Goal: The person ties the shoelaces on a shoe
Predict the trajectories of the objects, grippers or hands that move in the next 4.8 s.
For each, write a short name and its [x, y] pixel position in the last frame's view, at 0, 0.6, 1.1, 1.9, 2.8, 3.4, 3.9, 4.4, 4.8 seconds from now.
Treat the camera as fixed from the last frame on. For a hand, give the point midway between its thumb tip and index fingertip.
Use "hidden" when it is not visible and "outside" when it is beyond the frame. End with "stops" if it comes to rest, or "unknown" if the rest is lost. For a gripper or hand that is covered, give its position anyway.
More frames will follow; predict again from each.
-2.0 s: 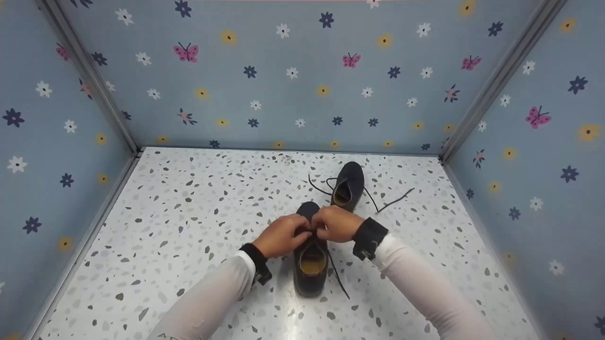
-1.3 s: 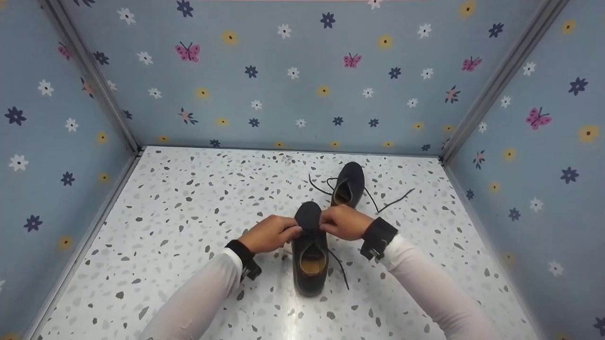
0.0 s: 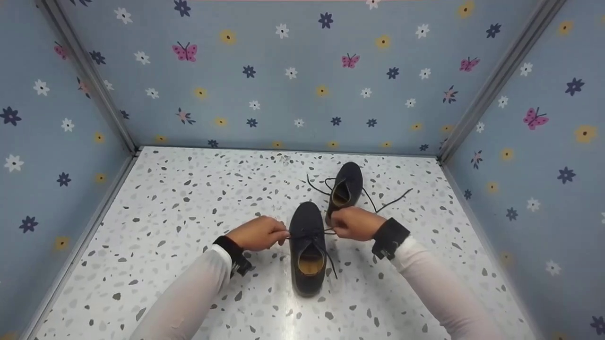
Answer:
dark navy lace-up shoe: [308, 249] [308, 249] [308, 249] [308, 249] [308, 249] [268, 219] [233, 203] [225, 204] [226, 204]
left hand: [278, 235] [270, 240] [270, 239] [272, 231] [287, 248] [246, 222] [214, 203] [205, 205] [211, 193]
right hand: [332, 226] [336, 225] [334, 227] [327, 215] [351, 205] [333, 204] [331, 204] [332, 206] [336, 208]

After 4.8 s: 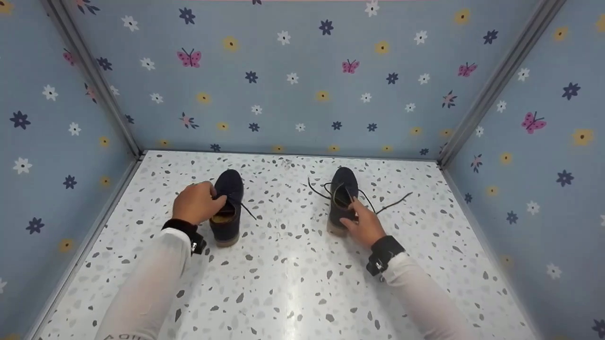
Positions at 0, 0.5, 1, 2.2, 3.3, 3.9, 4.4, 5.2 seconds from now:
dark navy lace-up shoe: [343, 198] [321, 206] [308, 218] [315, 235] stops
left hand: [214, 196] [279, 201] [286, 214] [275, 221] [279, 203] [281, 206] [282, 199] [296, 187]
right hand: [337, 211] [325, 230] [315, 245] [312, 255] [333, 228] [336, 224] [355, 208] [346, 174]

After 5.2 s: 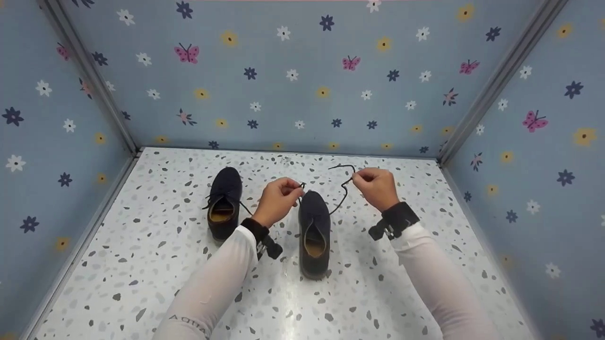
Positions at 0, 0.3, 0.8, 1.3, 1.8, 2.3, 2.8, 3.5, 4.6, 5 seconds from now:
left hand: [295, 186] [305, 187] [318, 193] [318, 196] [315, 196] [309, 194] [307, 194] [309, 191] [296, 200] [300, 199]
right hand: [347, 173] [339, 166] [330, 163] [320, 161] [325, 170] [326, 195] [322, 217] [325, 205] [309, 215] [314, 213]

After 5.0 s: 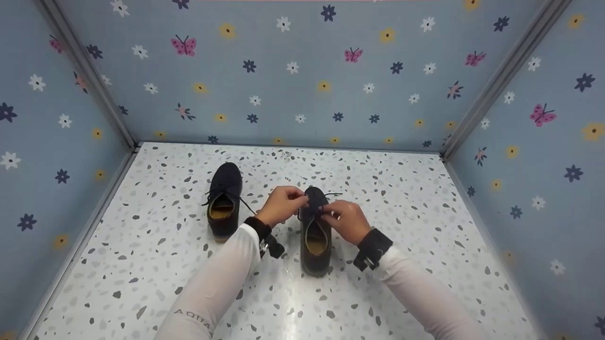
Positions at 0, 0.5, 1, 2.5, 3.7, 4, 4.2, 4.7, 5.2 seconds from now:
left hand: [301, 195] [301, 203] [300, 209] [295, 196] [281, 217] [282, 216] [283, 215] [286, 207] [283, 200]
right hand: [315, 209] [321, 198] [314, 210] [371, 197] [376, 221] [369, 218] [358, 222] [331, 223] [333, 227]

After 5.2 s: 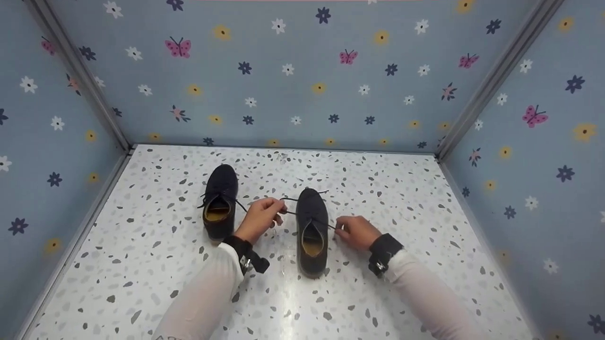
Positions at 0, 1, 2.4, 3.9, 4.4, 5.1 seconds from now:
left hand: [279, 201] [267, 208] [276, 205] [286, 213] [286, 208] [274, 205]
right hand: [329, 228] [345, 225] [337, 182] [296, 206] [290, 226] [301, 216]

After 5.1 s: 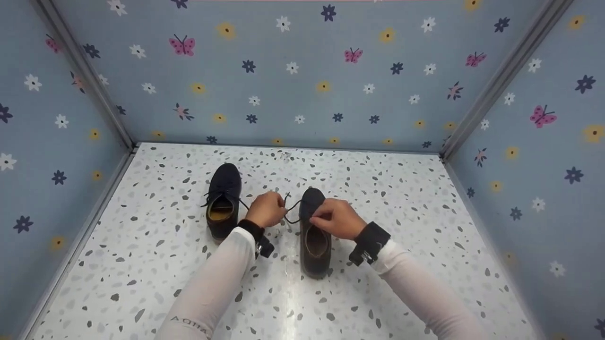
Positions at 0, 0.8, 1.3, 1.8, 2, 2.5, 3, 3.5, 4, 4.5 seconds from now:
left hand: [277, 204] [279, 208] [281, 215] [304, 238] [318, 246] [326, 247] [301, 207] [305, 202] [297, 204] [296, 209]
right hand: [304, 216] [309, 211] [318, 201] [320, 197] [319, 196] [319, 198] [318, 199] [315, 198] [315, 218] [313, 219]

